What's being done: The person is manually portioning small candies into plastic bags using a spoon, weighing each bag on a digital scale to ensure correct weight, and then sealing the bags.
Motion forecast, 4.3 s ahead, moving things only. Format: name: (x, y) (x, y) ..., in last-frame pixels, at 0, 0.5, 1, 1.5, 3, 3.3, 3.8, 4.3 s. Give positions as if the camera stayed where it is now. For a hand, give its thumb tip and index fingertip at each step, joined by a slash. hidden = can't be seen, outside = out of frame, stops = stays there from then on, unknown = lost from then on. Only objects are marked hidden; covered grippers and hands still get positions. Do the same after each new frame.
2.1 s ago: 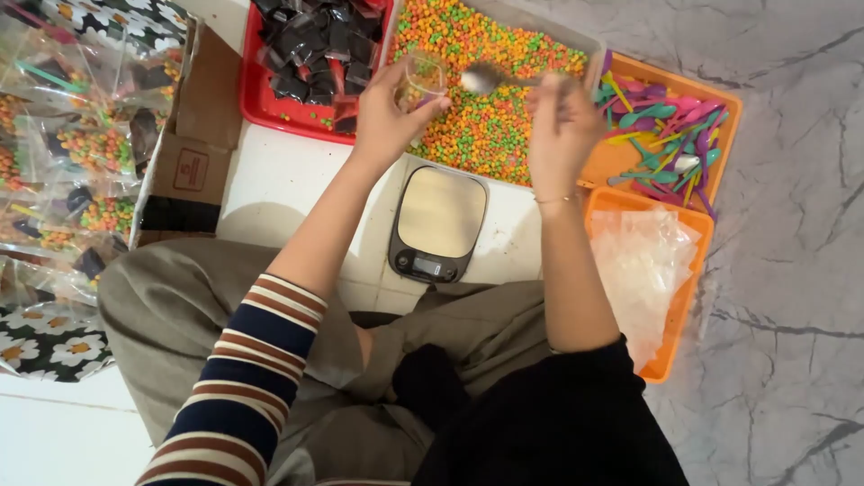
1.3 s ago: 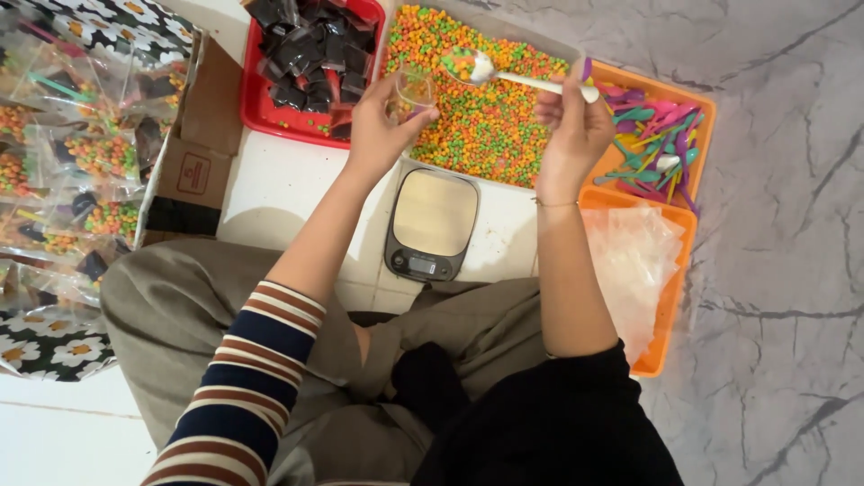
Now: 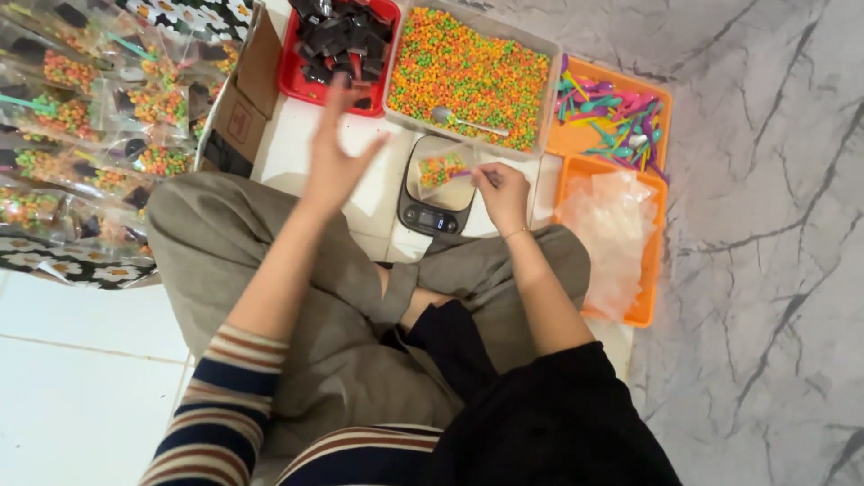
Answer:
clear plastic candy bag: (441, 170) (448, 172) (448, 172) (448, 172) (289, 106) (296, 106) (367, 126) (425, 178)
small dark chocolate packet: hidden hidden hidden hidden hidden (343, 50) (358, 103) (419, 189)
left hand: (387, 140)/(340, 76) (322, 166)/(286, 127) (331, 168)/(315, 135) (334, 171)/(323, 140) (302, 94)/(256, 40) (305, 97)/(258, 38) (364, 142)/(335, 67) (427, 207)/(420, 148)
right hand: (476, 174)/(476, 174) (488, 199)/(495, 184) (510, 195)/(520, 179) (498, 193)/(507, 186) (316, 87)/(332, 76) (328, 59)/(330, 63) (373, 121)/(364, 112) (412, 216)/(429, 201)

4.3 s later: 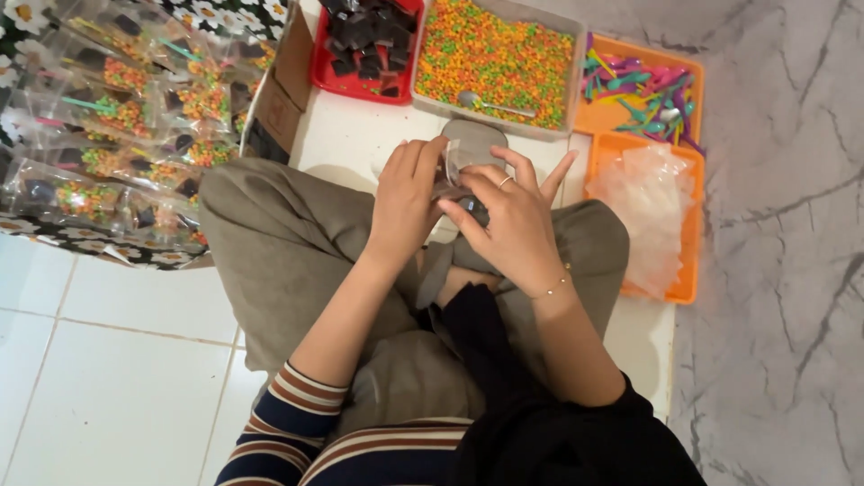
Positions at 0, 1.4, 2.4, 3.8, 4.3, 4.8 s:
clear plastic candy bag: (451, 173) (478, 202) (478, 221) (478, 231) (480, 231) (489, 239)
small dark chocolate packet: (450, 175) (483, 205) (499, 223) hidden (500, 223) (502, 227)
left hand: (457, 196)/(447, 134) (511, 236)/(499, 192) (514, 220)/(510, 207) (508, 216)/(507, 212) (501, 212)/(505, 203) (506, 217)/(509, 209)
right hand: (445, 201)/(461, 185) (499, 219)/(503, 212) (516, 222)/(522, 213) (509, 221)/(513, 213) (520, 221)/(523, 217) (518, 218)/(518, 216)

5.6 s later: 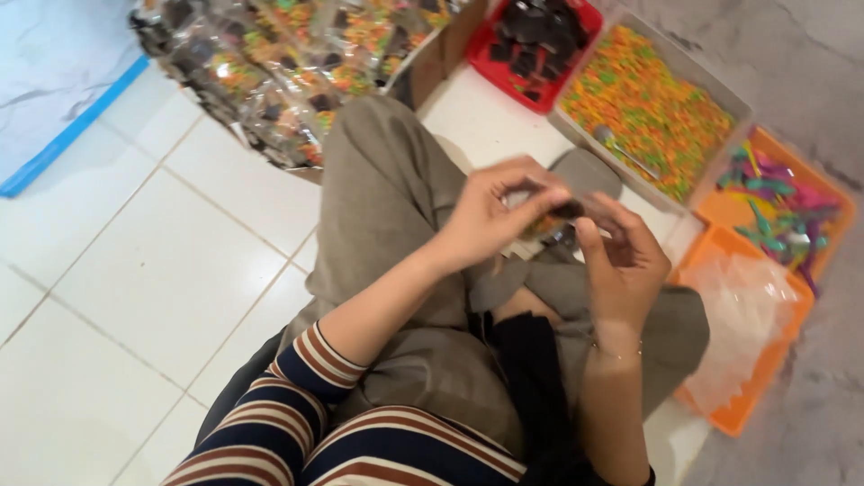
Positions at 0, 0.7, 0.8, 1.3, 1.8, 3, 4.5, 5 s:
clear plastic candy bag: (547, 223) (207, 41) (212, 42) (235, 60) hidden hidden hidden hidden
clear plastic candy bag: hidden hidden hidden hidden hidden (781, 320) (737, 275) (722, 289)
left hand: (567, 200)/(568, 195) (210, 33)/(218, 34) (223, 30)/(231, 36) (335, 37)/(291, 21) (556, 136)/(564, 110) (642, 253)/(646, 243) (737, 294)/(721, 293) (729, 320)/(802, 251)
right hand: (580, 219)/(596, 199) (580, 232)/(584, 214) (576, 231)/(581, 214) (594, 236)/(596, 219) (815, 337)/(823, 326) (771, 316)/(793, 339) (739, 311)/(745, 290) (725, 292)/(738, 284)

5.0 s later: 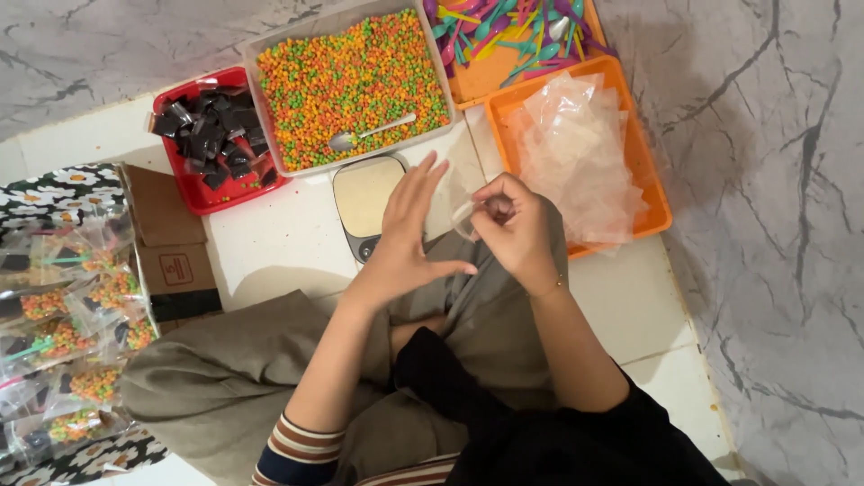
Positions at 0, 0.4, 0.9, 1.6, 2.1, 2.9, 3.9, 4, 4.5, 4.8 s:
metal spoon: (371, 131) (371, 131) (371, 131) (371, 131) (371, 131) (370, 152) (287, 54) (288, 59) (336, 111) (323, 38)
clear plastic candy bag: (471, 220) (439, 178) (397, 150) (387, 150) (383, 186) (251, 171) (224, 160) (223, 161) (233, 145) (261, 119)
small teal plastic spoon: hidden hidden (449, 47) (437, 102) (394, 184) (255, 188) (232, 174) (230, 174) (236, 156) (267, 133)
left hand: (479, 265)/(448, 164) (462, 203)/(444, 136) (433, 163)/(399, 112) (423, 160)/(379, 109) (420, 204)/(371, 152) (292, 177)/(225, 145) (258, 166)/(193, 141) (259, 165)/(195, 140) (259, 144)/(212, 124) (288, 126)/(242, 104)
right hand: (478, 216)/(475, 204) (480, 153)/(478, 125) (460, 51)/(450, 40) (448, 112)/(442, 108) (404, 183)/(400, 170) (402, 142)/(397, 137) (309, 51)/(305, 50) (304, 56)/(301, 60) (354, 98)/(353, 100) (345, 17)/(348, 19)

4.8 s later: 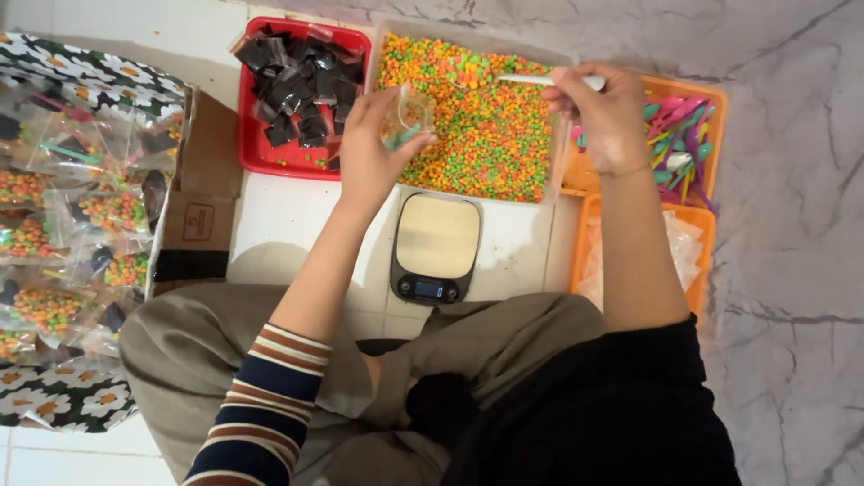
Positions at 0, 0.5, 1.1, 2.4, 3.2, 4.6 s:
metal spoon: (527, 80) (482, 81) (456, 134) (457, 152) (466, 111) hidden
clear plastic candy bag: (409, 117) (428, 107) (379, 111) (386, 121) (425, 116) (413, 243)
small teal plastic spoon: (406, 135) (421, 119) hidden hidden hidden hidden
left hand: (432, 140)/(400, 92) (451, 131)/(408, 75) (408, 128)/(361, 80) (414, 140)/(370, 97) (447, 147)/(409, 95) (418, 314)/(378, 272)
right hand: (563, 76)/(564, 78) (510, 85)/(508, 73) (482, 131)/(475, 133) (476, 147)/(468, 151) (478, 108)/(477, 104) (406, 339)/(415, 302)

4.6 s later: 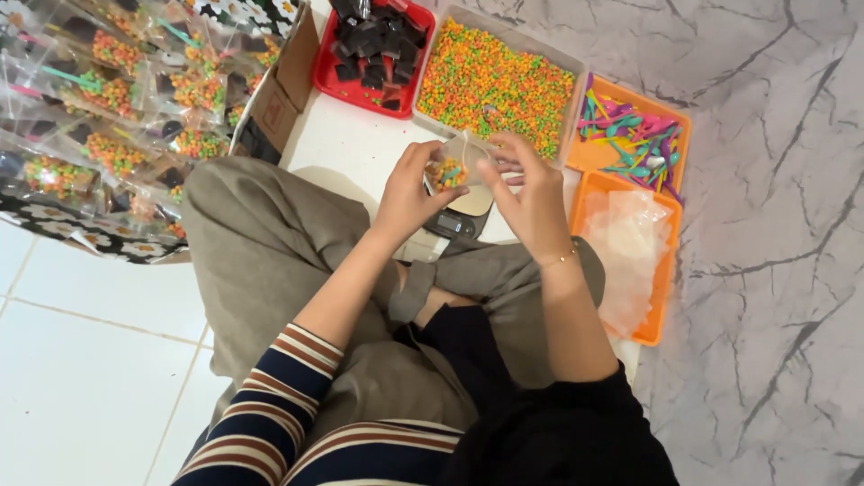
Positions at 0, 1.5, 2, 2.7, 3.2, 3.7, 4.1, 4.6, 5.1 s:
clear plastic candy bag: (455, 165) (473, 174) (473, 174) (417, 141) (297, 86) (273, 101) (288, 105) (322, 118) (404, 190)
small dark chocolate packet: hidden hidden hidden hidden hidden hidden (360, 46) (369, 68) (404, 187)
left hand: (466, 195)/(446, 148) (376, 203)/(354, 158) (374, 197)/(358, 162) (416, 181)/(405, 95) (312, 93)/(268, 32) (288, 91)/(240, 34) (304, 94)/(258, 37) (343, 120)/(302, 53) (414, 192)/(411, 147)
right hand: (481, 165)/(493, 137) (532, 206)/(537, 196) (511, 197)/(519, 196) (419, 141)/(422, 135) (348, 65)/(346, 49) (352, 74)/(351, 55) (352, 74)/(352, 57) (376, 82)/(399, 69) (409, 187)/(407, 183)

